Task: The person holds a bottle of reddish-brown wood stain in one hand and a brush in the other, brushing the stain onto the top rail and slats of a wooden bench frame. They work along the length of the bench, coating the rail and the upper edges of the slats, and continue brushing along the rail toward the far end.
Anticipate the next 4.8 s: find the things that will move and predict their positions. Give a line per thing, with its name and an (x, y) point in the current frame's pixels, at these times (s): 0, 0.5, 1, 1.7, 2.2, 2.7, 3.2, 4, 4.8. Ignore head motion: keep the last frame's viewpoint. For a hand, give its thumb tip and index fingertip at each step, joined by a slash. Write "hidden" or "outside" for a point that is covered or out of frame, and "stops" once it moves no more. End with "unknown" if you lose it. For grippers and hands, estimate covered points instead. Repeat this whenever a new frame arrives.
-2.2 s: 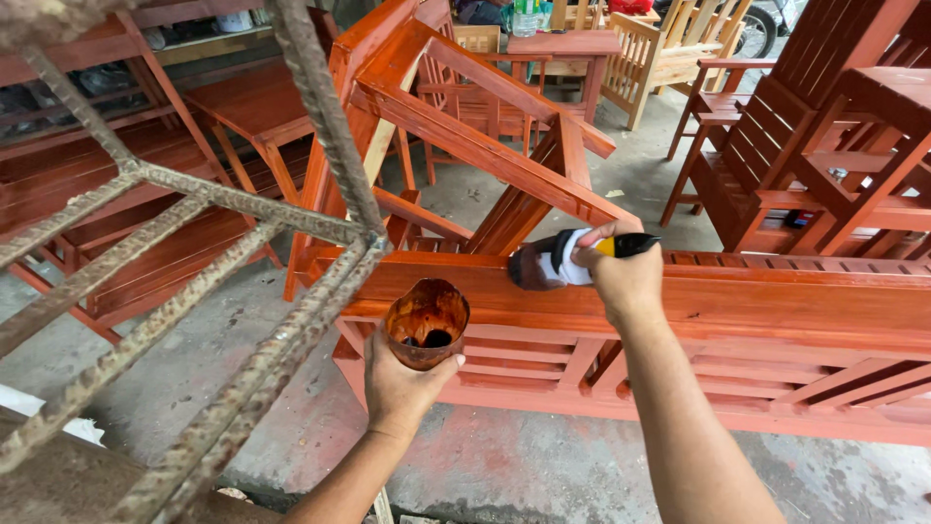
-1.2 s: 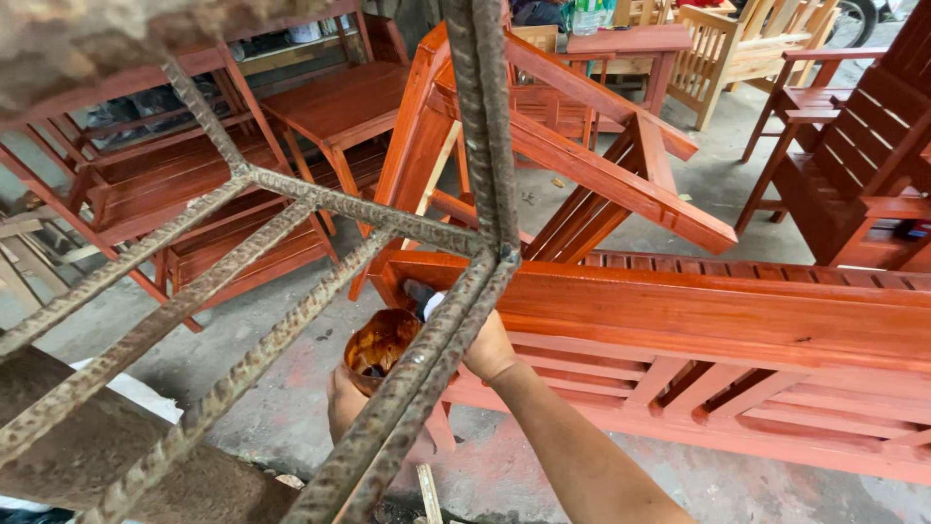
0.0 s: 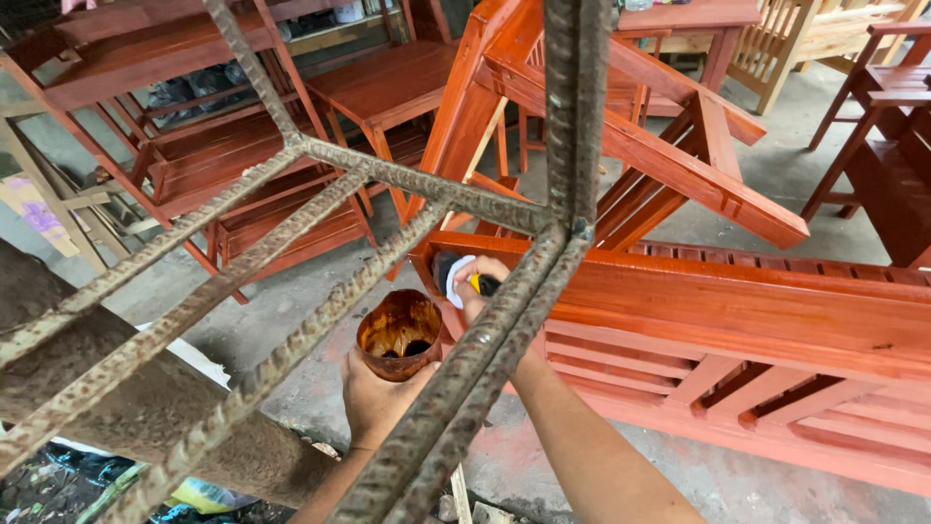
cut plastic bottle of wood stain: (399, 335) (397, 336) (400, 332) (422, 321) (599, 317) (551, 313) (418, 321) (515, 309) (493, 311)
cloth-wrapped brush with black and yellow handle: (463, 278) (461, 290) (457, 294) (525, 314) (914, 376) (779, 333) (513, 303) (741, 362) (695, 345)
left hand: (433, 365)/(375, 341) (434, 365)/(377, 344) (438, 362)/(380, 337) (470, 353)/(432, 328) (635, 361)/(573, 307) (586, 353)/(526, 309) (471, 345)/(446, 311) (551, 344)/(486, 306) (531, 344)/(469, 314)
right hand: (460, 283)/(463, 279) (456, 282)/(460, 280) (458, 312)/(460, 309) (514, 316)/(515, 308) (917, 386)/(929, 390) (765, 347)/(775, 343) (507, 323)/(504, 316) (731, 374)/(741, 375) (678, 355)/(682, 356)

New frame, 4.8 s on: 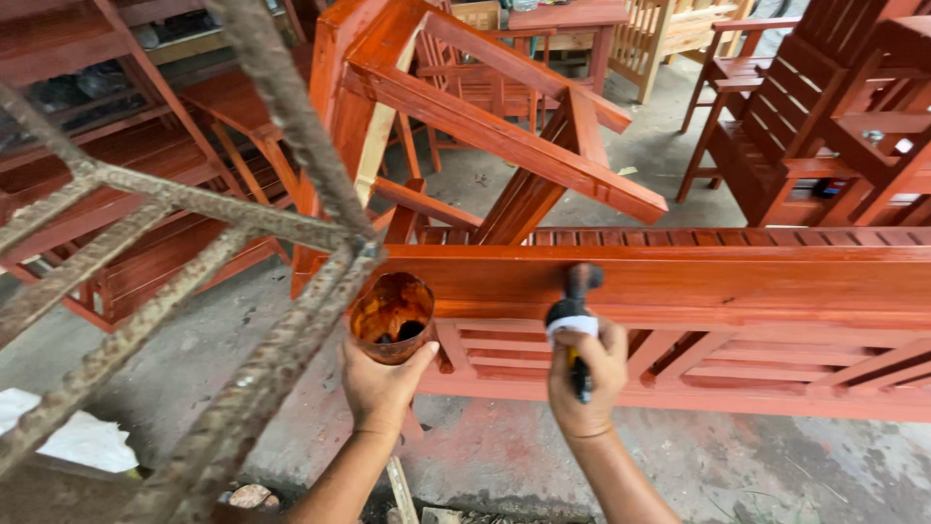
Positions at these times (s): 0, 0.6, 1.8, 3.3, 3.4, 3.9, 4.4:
cut plastic bottle of wood stain: (391, 317) (284, 343) (719, 295) outside outside outside outside
cloth-wrapped brush with black and yellow handle: (573, 323) (362, 329) (833, 331) outside outside outside outside
left hand: (432, 345)/(368, 324) (345, 380)/(318, 348) (754, 343)/(691, 285) outside outside outside outside
right hand: (561, 334)/(563, 335) (361, 342)/(354, 331) (829, 343)/(838, 336) outside outside outside outside

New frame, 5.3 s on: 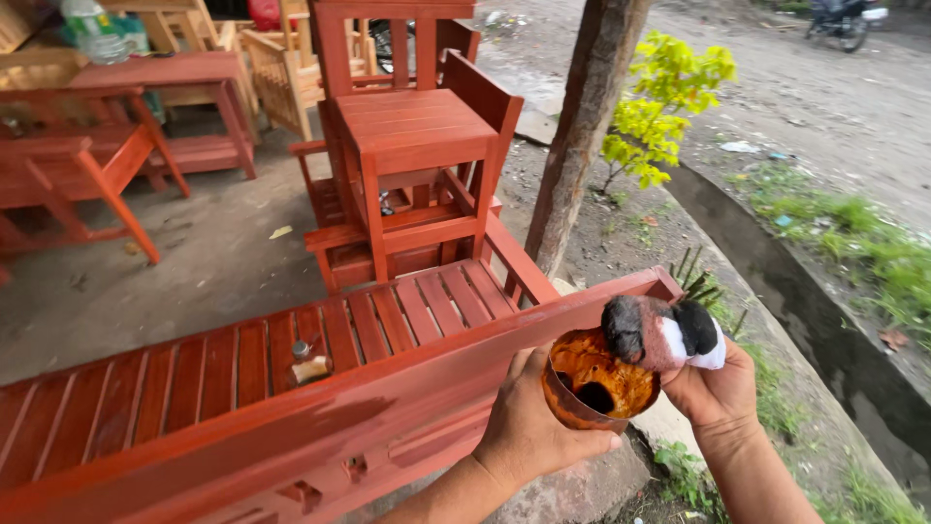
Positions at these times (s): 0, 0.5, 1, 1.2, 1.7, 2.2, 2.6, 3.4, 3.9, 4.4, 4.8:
cut plastic bottle of wood stain: (598, 378) (574, 407) (501, 438) (443, 472) outside (327, 504) (406, 465) outside outside (332, 463) (412, 444)
cloth-wrapped brush with black and yellow handle: (678, 336) (649, 355) (589, 329) (583, 338) (386, 480) (543, 389) (660, 353) (348, 490) outside (547, 408) (658, 356)
left hand: (615, 441)/(566, 336) (595, 471)/(539, 359) (535, 494)/(444, 412) (500, 505)/(403, 460) outside outside/(285, 499) (462, 497)/(372, 457) outside outside (394, 494)/(289, 468) (464, 478)/(375, 439)
right hand: (704, 323)/(682, 301) (701, 365)/(680, 339) (626, 339)/(606, 312) (623, 358)/(621, 341) (398, 500)/(393, 498) (547, 407)/(552, 403) (660, 365)/(665, 369) outside/(336, 485) outside (549, 427)/(545, 427) (650, 370)/(653, 367)

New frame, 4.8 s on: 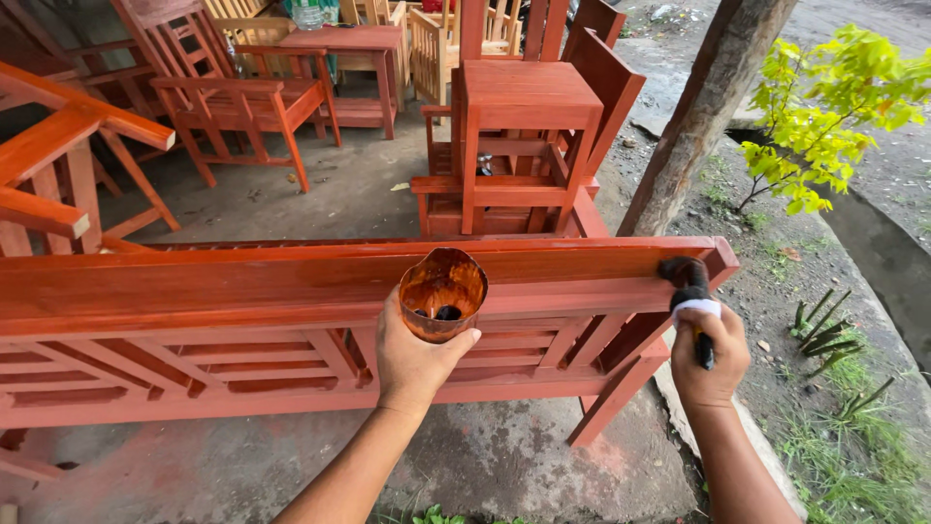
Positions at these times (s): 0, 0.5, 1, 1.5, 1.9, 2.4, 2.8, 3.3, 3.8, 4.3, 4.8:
cut plastic bottle of wood stain: (442, 294) (462, 287) (460, 287) (469, 286) (468, 286) (469, 283) (465, 280) (336, 268) (205, 286) (348, 271) (395, 277)
cloth-wrapped brush with black and yellow handle: (694, 306) (677, 322) (714, 303) (725, 300) (736, 302) (721, 297) (692, 294) (464, 331) (317, 339) (538, 323) (646, 314)
left hand: (475, 331)/(417, 283) (495, 327)/(437, 275) (491, 324)/(431, 275) (499, 326)/(441, 276) (498, 323)/(438, 274) (500, 321)/(442, 272) (496, 317)/(439, 267) (378, 301)/(306, 259) (260, 311)/(177, 286) (386, 304)/(316, 261) (431, 314)/(365, 266)
right hand: (684, 319)/(684, 313) (662, 336)/(660, 328) (701, 315)/(701, 313) (717, 318)/(715, 314) (728, 313)/(728, 315) (723, 315)/(719, 304) (692, 303)/(686, 294) (475, 348)/(462, 350) (330, 369)/(313, 358) (545, 343)/(538, 338) (648, 326)/(648, 322)

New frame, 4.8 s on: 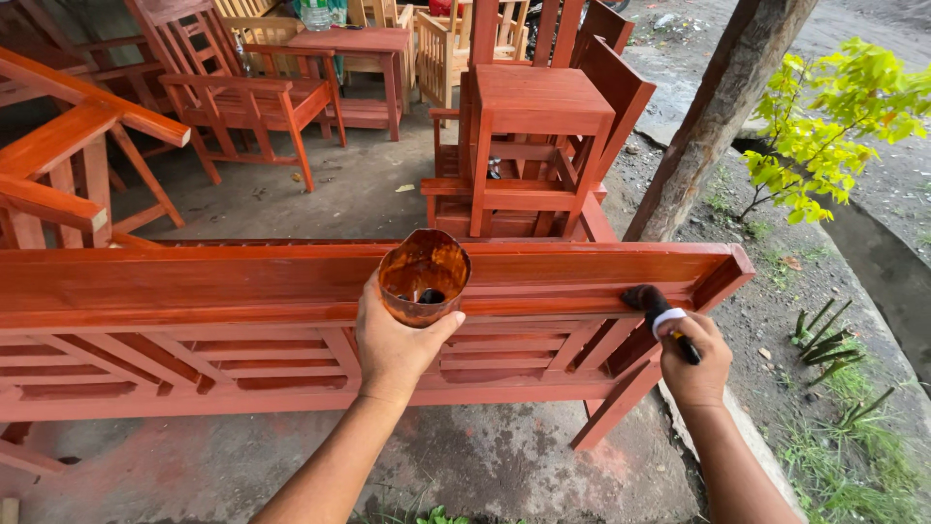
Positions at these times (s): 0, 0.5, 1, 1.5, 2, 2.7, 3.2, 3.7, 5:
cut plastic bottle of wood stain: (423, 277) (396, 276) (281, 288) (227, 293) (305, 270) (167, 303) (319, 268) (439, 263) (367, 267)
cloth-wrapped brush with black and yellow handle: (665, 319) (642, 311) (413, 322) (345, 347) (463, 336) (262, 350) (475, 330) (663, 329) (448, 343)
left hand: (459, 313)/(394, 265) (434, 313)/(366, 267) (327, 315)/(254, 281) (282, 314)/(201, 294) (349, 298)/(272, 266) (227, 324)/(146, 310) (365, 295)/(293, 261) (476, 299)/(412, 252) (410, 297)/(342, 258)
right hand: (667, 330)/(668, 326) (630, 303)/(640, 305) (392, 327)/(387, 320) (339, 363)/(330, 361) (455, 352)/(449, 352) (263, 371)/(246, 364) (476, 347)/(471, 343) (658, 339)/(660, 335) (450, 361)/(441, 355)

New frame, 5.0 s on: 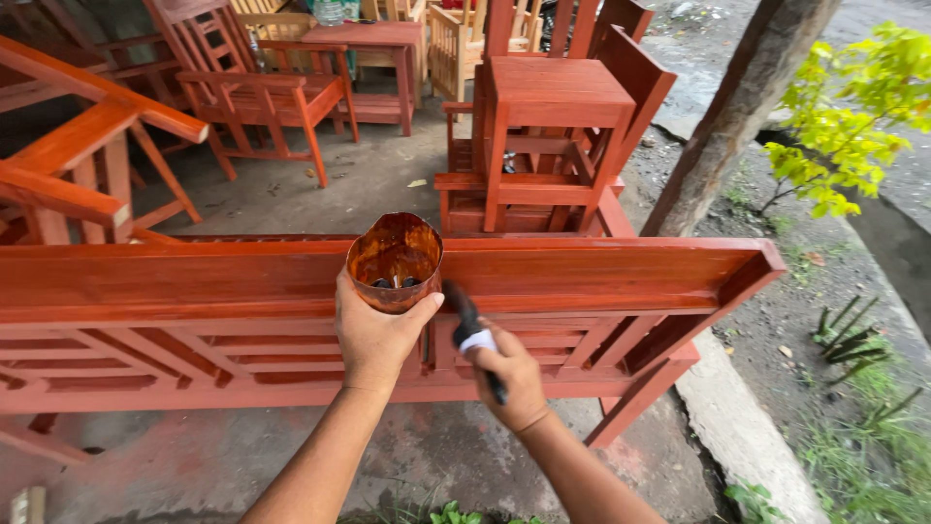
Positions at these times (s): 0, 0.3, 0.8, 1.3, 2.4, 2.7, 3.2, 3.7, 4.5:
cut plastic bottle of wood stain: (394, 262) (473, 250) (520, 247) (521, 242) (502, 242) (525, 236) (529, 242) (530, 238) (548, 240)
cloth-wrapped brush with black and yellow handle: (474, 339) (615, 331) (740, 320) (731, 308) (742, 300) (753, 295) (726, 302) (725, 288) (742, 312)
left hand: (437, 293)/(368, 252) (513, 287)/(444, 239) (556, 283)/(491, 235) (560, 283)/(494, 227) (539, 281)/(473, 229) (564, 276)/(498, 223) (568, 283)/(502, 227) (567, 278)/(502, 226) (586, 281)/(522, 228)
right hand: (476, 358)/(468, 351) (612, 350)/(610, 348) (739, 323)/(739, 322) (737, 302)/(737, 303) (735, 306)/(736, 305) (746, 309)/(746, 297) (729, 312)/(716, 306) (728, 294)/(713, 293) (740, 323)/(744, 314)

